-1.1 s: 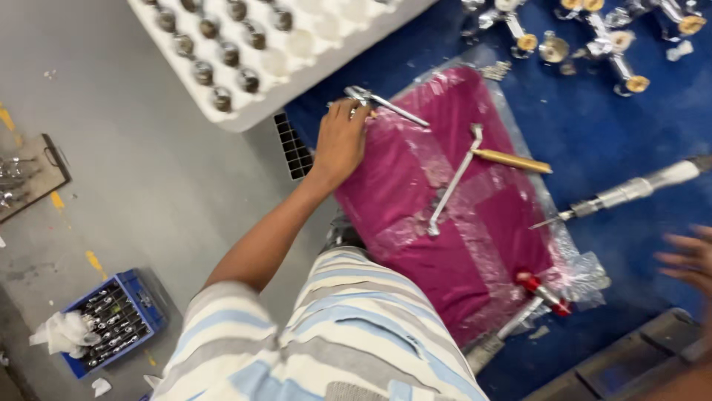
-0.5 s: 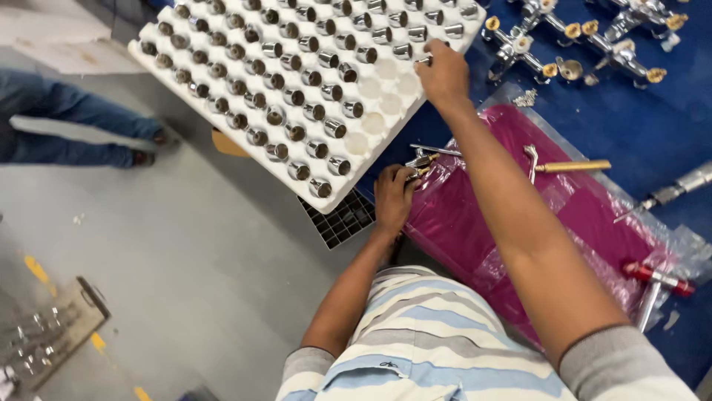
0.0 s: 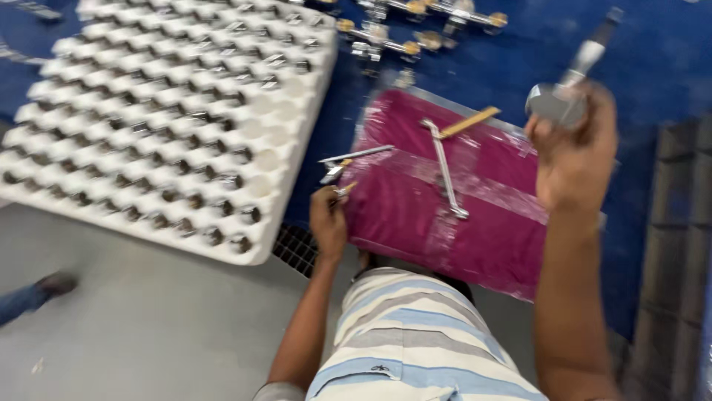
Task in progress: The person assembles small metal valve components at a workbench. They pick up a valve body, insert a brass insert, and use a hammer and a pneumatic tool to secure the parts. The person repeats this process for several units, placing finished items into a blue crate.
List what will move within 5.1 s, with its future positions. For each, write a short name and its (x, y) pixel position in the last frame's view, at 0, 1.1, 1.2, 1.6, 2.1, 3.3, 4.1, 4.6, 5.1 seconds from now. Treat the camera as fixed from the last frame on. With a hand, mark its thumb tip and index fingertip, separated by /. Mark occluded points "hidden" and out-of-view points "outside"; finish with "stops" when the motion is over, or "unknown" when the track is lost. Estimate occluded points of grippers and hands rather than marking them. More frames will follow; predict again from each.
chrome valve body with brass stem: (343, 193) (514, 254) (528, 258) (547, 254) (568, 263) (531, 238) (513, 241) (567, 270) (589, 279)
chrome flanged sleeve cap: (555, 106) (548, 265) (554, 259) (562, 257) (574, 264) (554, 256) (566, 289) (594, 314) (607, 311)
left hand: (345, 199)/(339, 194) (504, 261)/(522, 243) (513, 261)/(537, 244) (530, 256)/(558, 240) (545, 255)/(582, 247) (527, 245)/(533, 233) (517, 255)/(520, 240) (562, 268)/(568, 265) (592, 283)/(596, 281)
right hand: (532, 126)/(558, 98) (550, 278)/(544, 259) (557, 271)/(549, 253) (564, 264)/(555, 250) (574, 271)/(561, 254) (547, 268)/(558, 249) (553, 294)/(564, 279) (582, 322)/(605, 305) (597, 316)/(622, 300)

